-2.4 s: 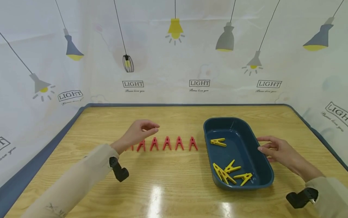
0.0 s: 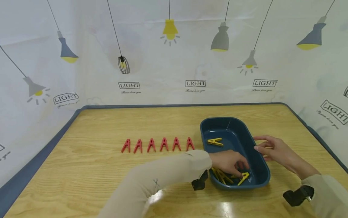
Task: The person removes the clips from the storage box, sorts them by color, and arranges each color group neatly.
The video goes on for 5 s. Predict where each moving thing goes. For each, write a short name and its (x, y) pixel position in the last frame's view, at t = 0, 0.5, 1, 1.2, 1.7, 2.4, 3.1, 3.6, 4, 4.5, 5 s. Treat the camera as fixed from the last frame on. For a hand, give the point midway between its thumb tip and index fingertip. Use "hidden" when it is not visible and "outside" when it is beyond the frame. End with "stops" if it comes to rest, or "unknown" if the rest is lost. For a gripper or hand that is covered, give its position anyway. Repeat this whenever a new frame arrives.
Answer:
yellow clothespin: (244, 177) (246, 178) (244, 179) (244, 180) (244, 181) (245, 180) (245, 173) (230, 160) (213, 147) (195, 145) (195, 162)
left hand: (242, 170) (245, 174) (243, 177) (243, 178) (241, 178) (242, 176) (243, 170) (230, 158) (213, 144) (196, 142) (194, 157)

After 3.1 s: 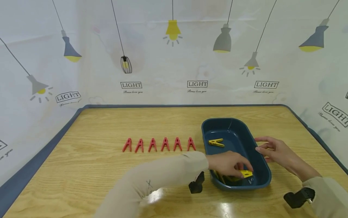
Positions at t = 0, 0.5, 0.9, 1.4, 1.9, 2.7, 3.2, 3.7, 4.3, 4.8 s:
yellow clothespin: (246, 174) (231, 161) (214, 147) (197, 145) (196, 162) (195, 166) (195, 169) stops
left hand: (244, 171) (231, 159) (214, 145) (197, 142) (196, 158) (195, 162) (194, 162) (193, 163) (193, 166) (196, 165)

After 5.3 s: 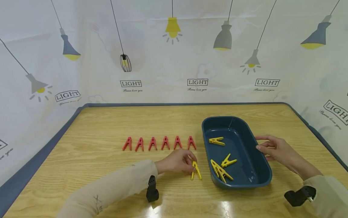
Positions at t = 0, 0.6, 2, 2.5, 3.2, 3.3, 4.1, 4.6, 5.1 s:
yellow clothespin: (227, 162) (227, 162) (227, 162) (227, 162) (227, 162) (227, 163) (231, 163) (235, 165) (236, 165)
left hand: (195, 164) (194, 158) (230, 150) (236, 153) (232, 155) (230, 156) (229, 157) (232, 157) (235, 159)

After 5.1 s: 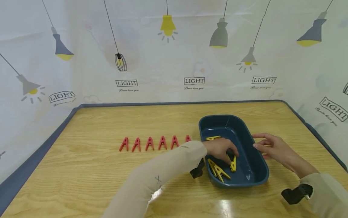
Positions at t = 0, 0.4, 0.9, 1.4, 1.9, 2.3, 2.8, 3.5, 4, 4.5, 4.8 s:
yellow clothespin: (233, 164) (234, 166) (233, 166) (232, 165) (232, 159) (215, 150) (188, 148) (177, 160) stops
left hand: (232, 158) (231, 162) (230, 162) (230, 161) (229, 154) (212, 147) (187, 145) (176, 156) stops

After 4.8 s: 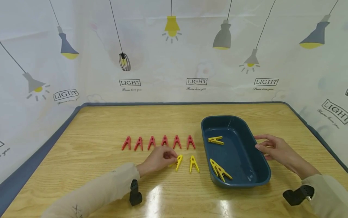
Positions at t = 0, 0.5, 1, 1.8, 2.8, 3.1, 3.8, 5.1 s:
yellow clothespin: (215, 140) (215, 140) (215, 140) (215, 140) (215, 140) (215, 140) (218, 141) (224, 151)
left hand: (178, 157) (177, 158) (176, 159) (194, 142) (227, 137) (227, 136) (227, 138) (226, 147)

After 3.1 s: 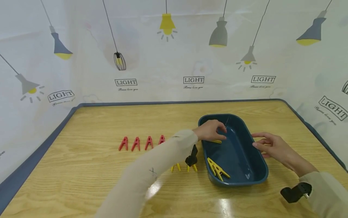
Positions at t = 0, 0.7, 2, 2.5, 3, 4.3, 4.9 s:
yellow clothespin: (216, 142) (214, 140) (220, 150) (220, 150) (221, 152) (221, 156) (221, 156)
left hand: (224, 135) (224, 137) (224, 146) (227, 146) (223, 150) (221, 151) (219, 152)

